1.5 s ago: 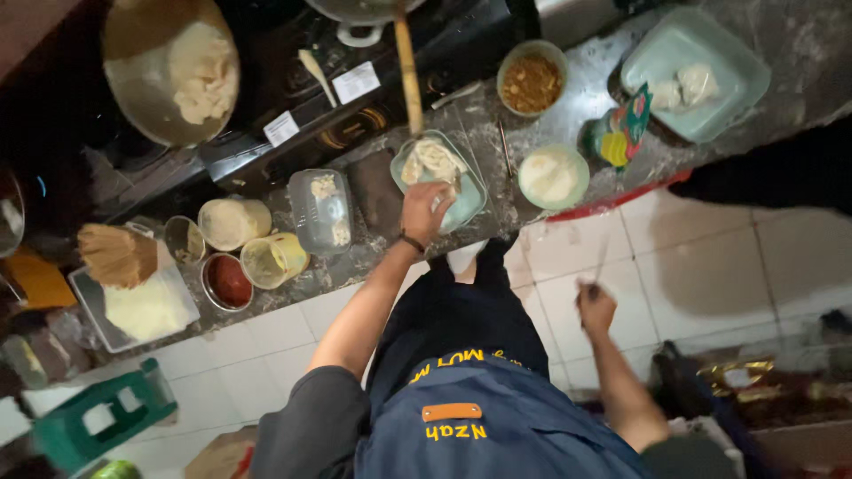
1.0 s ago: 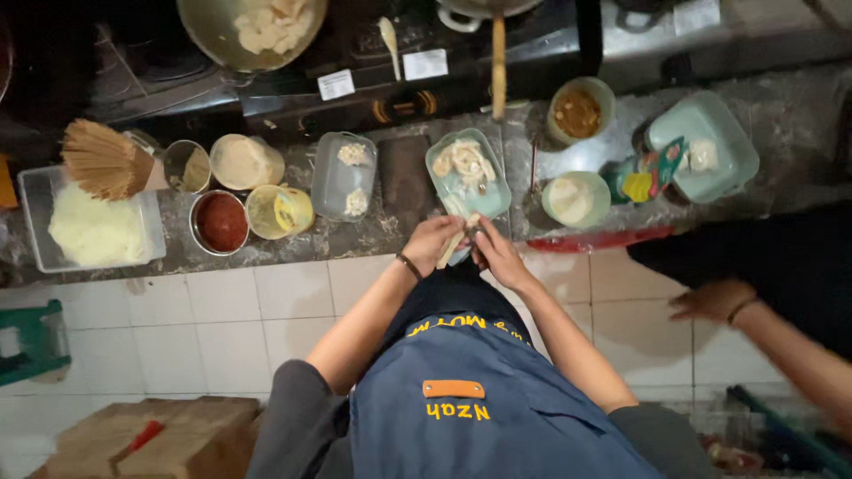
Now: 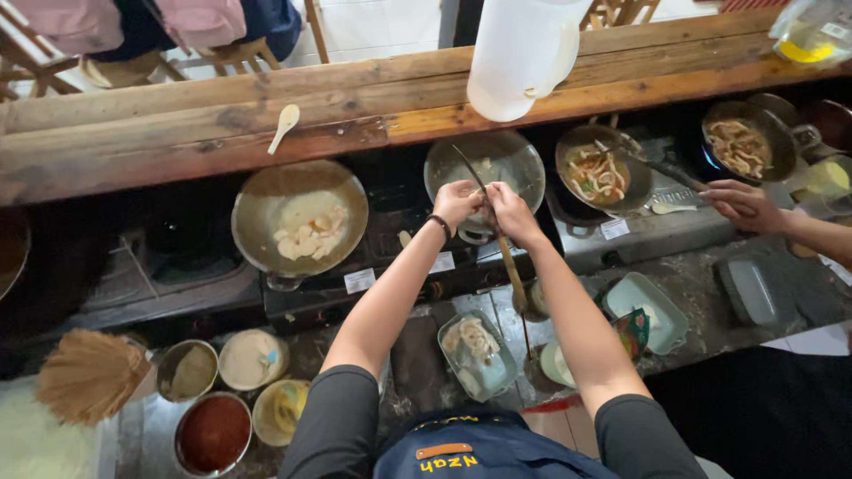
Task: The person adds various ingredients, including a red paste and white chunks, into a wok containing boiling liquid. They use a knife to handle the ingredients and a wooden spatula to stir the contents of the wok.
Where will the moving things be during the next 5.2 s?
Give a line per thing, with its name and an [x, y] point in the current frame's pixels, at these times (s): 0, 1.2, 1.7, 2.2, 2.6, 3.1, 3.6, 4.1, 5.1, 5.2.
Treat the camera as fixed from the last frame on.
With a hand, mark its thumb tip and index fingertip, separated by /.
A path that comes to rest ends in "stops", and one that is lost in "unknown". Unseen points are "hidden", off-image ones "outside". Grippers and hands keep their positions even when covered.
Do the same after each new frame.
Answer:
kitchen knife with dark handle: [477, 180] [474, 187] [510, 193] [535, 382] [532, 410] [482, 413] [430, 414] [414, 385] [422, 367] [440, 359]
small clear plastic packet of white bits: hidden hidden hidden [476, 380] [475, 378] [469, 405] [406, 405] [381, 362] [384, 334] [376, 316]
left hand: [489, 193]/[484, 177] [487, 200]/[492, 185] [482, 186]/[458, 160] [472, 352]/[484, 340] [486, 377]/[487, 363] [479, 405]/[476, 405] [392, 394]/[403, 387] [367, 357]/[379, 352] [387, 324]/[393, 316] [378, 294]/[383, 294]
right hand: [488, 184]/[482, 185] [483, 189]/[482, 179] [517, 189]/[511, 184] [543, 411]/[541, 398] [535, 424]/[532, 420] [485, 425]/[498, 390] [427, 427]/[433, 413] [429, 399]/[441, 402] [431, 387]/[443, 393] [440, 386]/[450, 395]

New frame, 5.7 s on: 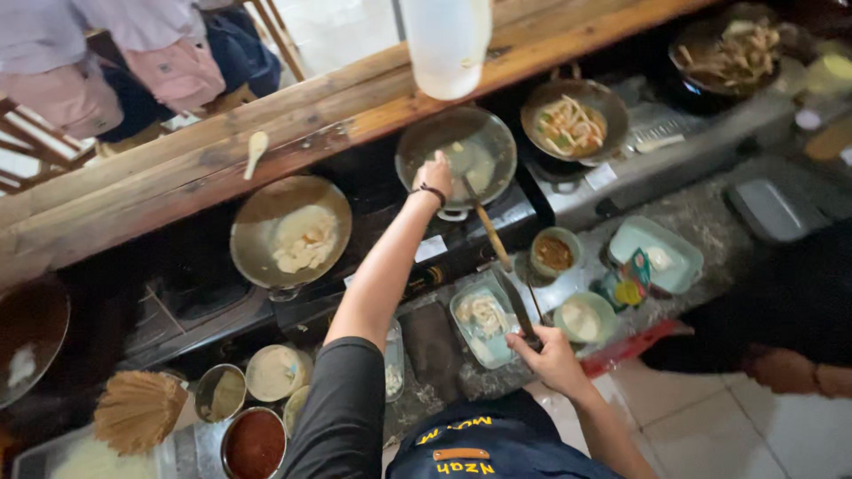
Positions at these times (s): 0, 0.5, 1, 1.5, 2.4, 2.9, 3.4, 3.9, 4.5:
kitchen knife with dark handle: [516, 309] [553, 343] [640, 440] [651, 405] [530, 352] [493, 278] [426, 310] [424, 293] [450, 309]
small clear plastic packet of white bits: [437, 165] [503, 250] [621, 446] [634, 399] hidden hidden hidden hidden hidden
oblong white crab stick: [465, 310] [465, 310] [465, 310] [465, 310] [468, 327] [461, 312] [398, 298] [444, 312] [443, 356]
thin clear plastic wrapper: [466, 318] [466, 318] [466, 318] [466, 318] [468, 329] [448, 316] [376, 284] [458, 311] [430, 313]
left hand: [452, 169]/[443, 151] [477, 242]/[478, 242] [538, 422]/[534, 412] [494, 346]/[488, 323] [470, 340]/[462, 331] [440, 342]/[442, 302] [368, 289]/[369, 279] [433, 310]/[433, 286] [428, 331]/[409, 302]
right hand: [509, 339]/[512, 344] [534, 362]/[541, 359] [615, 426]/[619, 431] [628, 390]/[636, 389] [547, 374]/[548, 355] [476, 307]/[478, 308] [458, 331]/[459, 314] [464, 315]/[472, 310] [435, 336]/[437, 333]

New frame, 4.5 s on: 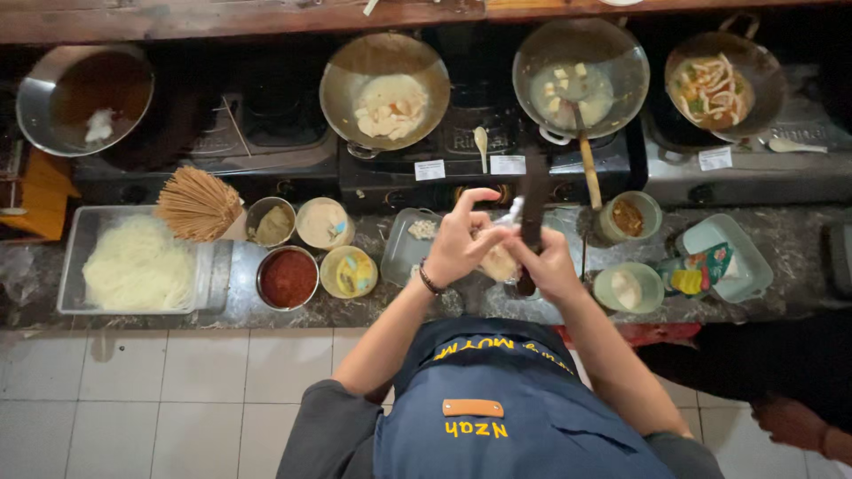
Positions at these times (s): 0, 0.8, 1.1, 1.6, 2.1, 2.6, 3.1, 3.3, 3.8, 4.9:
kitchen knife with dark handle: [532, 220] [609, 216] [720, 220] [656, 343] outside [580, 333] [575, 278] [573, 275] hidden [588, 274]
oblong white crab stick: [499, 262] [530, 277] [552, 145] [556, 127] [560, 111] stops
thin clear plastic wrapper: [511, 216] [575, 215] [594, 162] [616, 99] hidden hidden hidden hidden hidden hidden
left hand: [508, 230]/[497, 197] [544, 286]/[544, 277] [558, 148]/[547, 149] [590, 130]/[600, 121] [599, 400]/[595, 385] [553, 338]/[558, 328] [511, 303]/[510, 287] [508, 292]/[507, 282] [507, 209]/[512, 186] [512, 280]/[515, 269]
right hand: [508, 238]/[508, 238] [590, 221]/[592, 227] [669, 227]/[661, 226] [635, 353]/[633, 353] outside [578, 356]/[585, 340] [574, 288]/[578, 275] [573, 279]/[586, 269] [541, 215]/[541, 213] [584, 282]/[589, 256]

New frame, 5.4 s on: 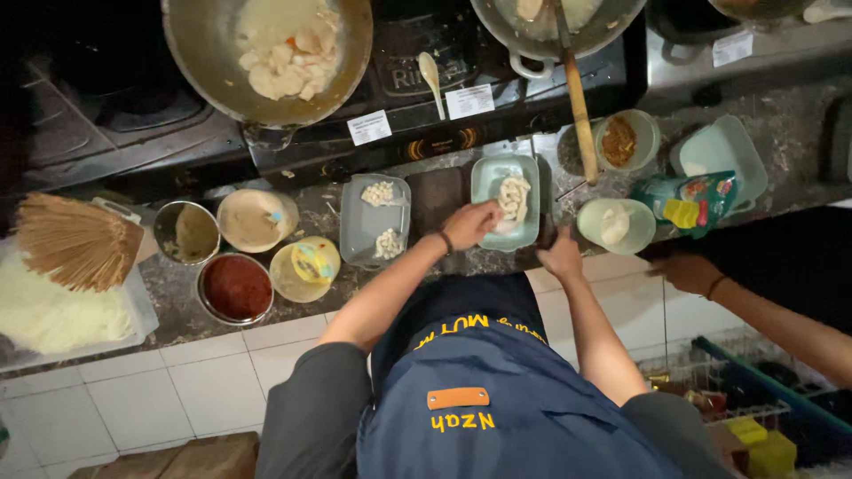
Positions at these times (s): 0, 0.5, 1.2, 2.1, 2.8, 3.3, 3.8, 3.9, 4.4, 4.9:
kitchen knife with dark handle: [549, 221] [532, 241] [530, 206] [544, 202] stops
long metal spatula with wooden handle: [571, 73] [571, 73] [571, 73] [571, 73] [571, 73] [571, 73] [571, 73] [571, 73] [571, 73] [621, 13]
small plastic packet of white chunks: [501, 224] [442, 223] [476, 257] [406, 149] outside outside [612, 287] [602, 297] hidden hidden
left hand: [495, 221]/[496, 216] [440, 217]/[444, 205] [481, 246]/[478, 224] [410, 135]/[412, 138] outside outside [619, 296]/[627, 281] [612, 303]/[619, 274] [526, 229]/[515, 215] [437, 269]/[426, 256]
right hand: [538, 245]/[557, 229] [530, 270]/[537, 270] [529, 231]/[542, 212] [439, 313]/[449, 321] [571, 278]/[565, 292] [611, 287]/[610, 286] [615, 303]/[624, 306] [602, 295]/[611, 295] [576, 309]/[569, 300] [656, 16]/[631, 26]

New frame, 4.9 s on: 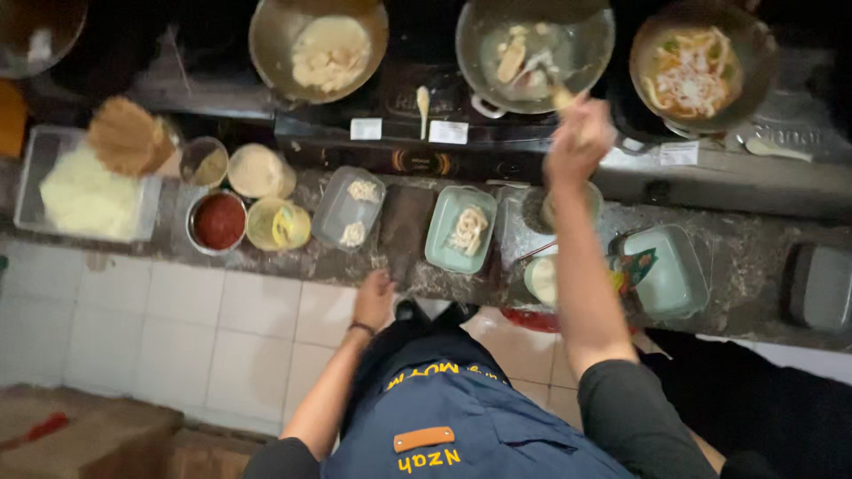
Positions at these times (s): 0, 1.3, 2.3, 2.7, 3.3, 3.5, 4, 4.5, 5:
long metal spatula with wooden handle: [562, 96] [573, 111] [552, 86] [559, 119] [588, 147] [515, 120] [224, 221] [283, 239] [319, 232]
left hand: [390, 284]/[386, 269] [352, 344]/[349, 346] [359, 167]/[353, 161] [355, 178]/[348, 163] [325, 303]/[327, 312] [308, 317]/[333, 329] [251, 328]/[247, 329] [261, 349]/[268, 346] [258, 328]/[263, 324]
right hand: [581, 100]/[569, 108] [616, 130]/[615, 129] [587, 131]/[590, 122] [603, 148]/[602, 148] [610, 215]/[613, 205] [577, 232]/[557, 212] [258, 233]/[254, 224] [325, 240]/[322, 236] [375, 238]/[370, 233]

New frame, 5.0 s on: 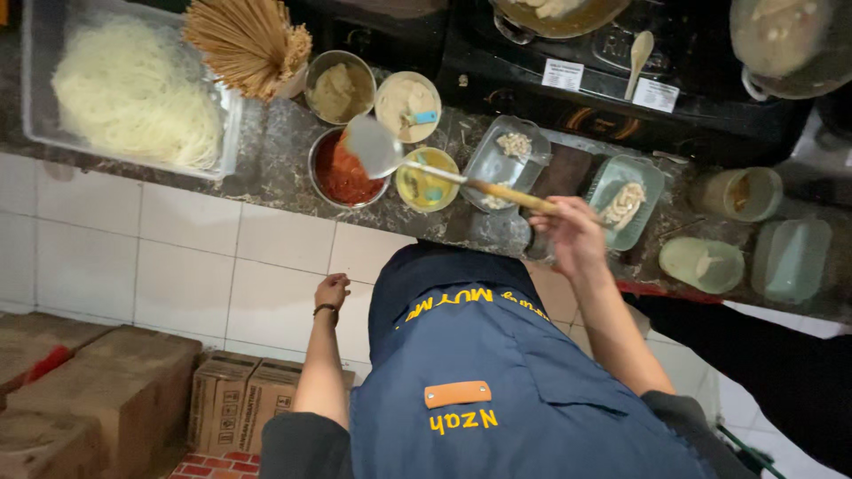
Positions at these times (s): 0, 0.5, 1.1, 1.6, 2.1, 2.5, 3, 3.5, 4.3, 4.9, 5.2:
long metal spatula with wooden handle: [479, 186] [683, 51] [609, 29] [706, 15] [651, 27] [585, 43] [651, 44] [410, 196] [435, 184] [506, 172] [804, 139]
left hand: [347, 273]/[348, 268] [356, 276]/[359, 273] [354, 289]/[356, 286] [350, 272]/[352, 268] [350, 289]/[351, 289] [368, 286]/[371, 289] [371, 307]/[374, 311] [348, 288]/[341, 294] [357, 279]/[352, 281] [395, 274]/[394, 276] [428, 271]/[426, 271]
right hand: [565, 207]/[555, 198] [745, 118]/[745, 107] [663, 61]/[652, 65] [705, 87]/[717, 78] [643, 108]/[653, 96] [625, 85]/[619, 80] [707, 127]/[703, 126] [475, 226]/[471, 218] [512, 206]/[505, 199] [598, 203]/[583, 194] outside

